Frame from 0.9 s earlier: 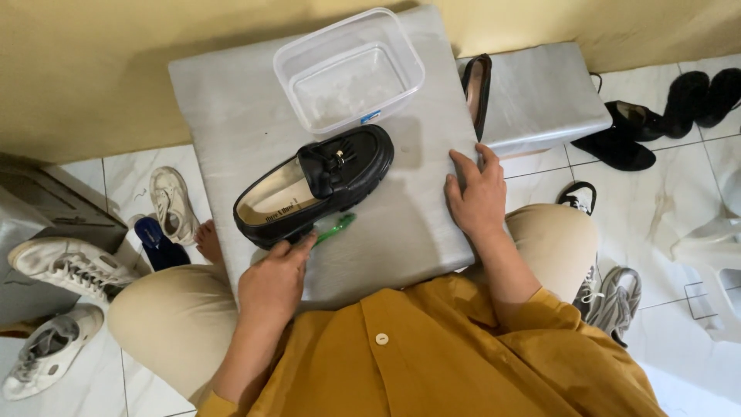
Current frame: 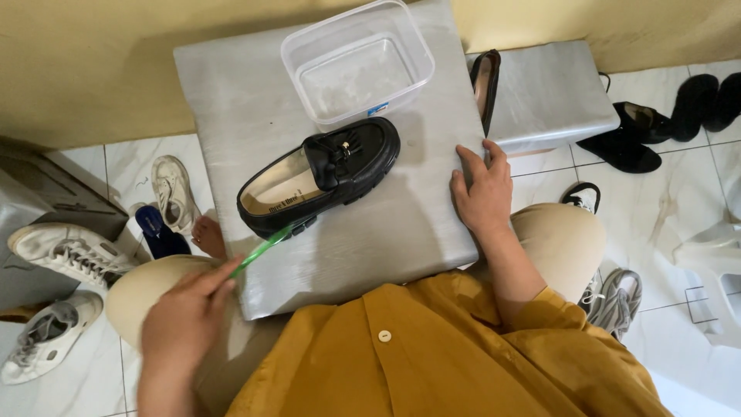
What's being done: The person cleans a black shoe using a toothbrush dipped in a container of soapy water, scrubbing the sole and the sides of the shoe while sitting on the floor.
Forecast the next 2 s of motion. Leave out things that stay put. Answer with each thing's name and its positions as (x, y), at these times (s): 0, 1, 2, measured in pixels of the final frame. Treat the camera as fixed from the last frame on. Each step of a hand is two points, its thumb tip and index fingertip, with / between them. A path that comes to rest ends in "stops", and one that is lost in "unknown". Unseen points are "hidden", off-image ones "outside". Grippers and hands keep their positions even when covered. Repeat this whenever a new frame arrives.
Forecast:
green toothbrush: (265, 246) (359, 198) (358, 196)
left hand: (232, 281)/(241, 258) (328, 241)/(342, 204) (331, 232)/(338, 213)

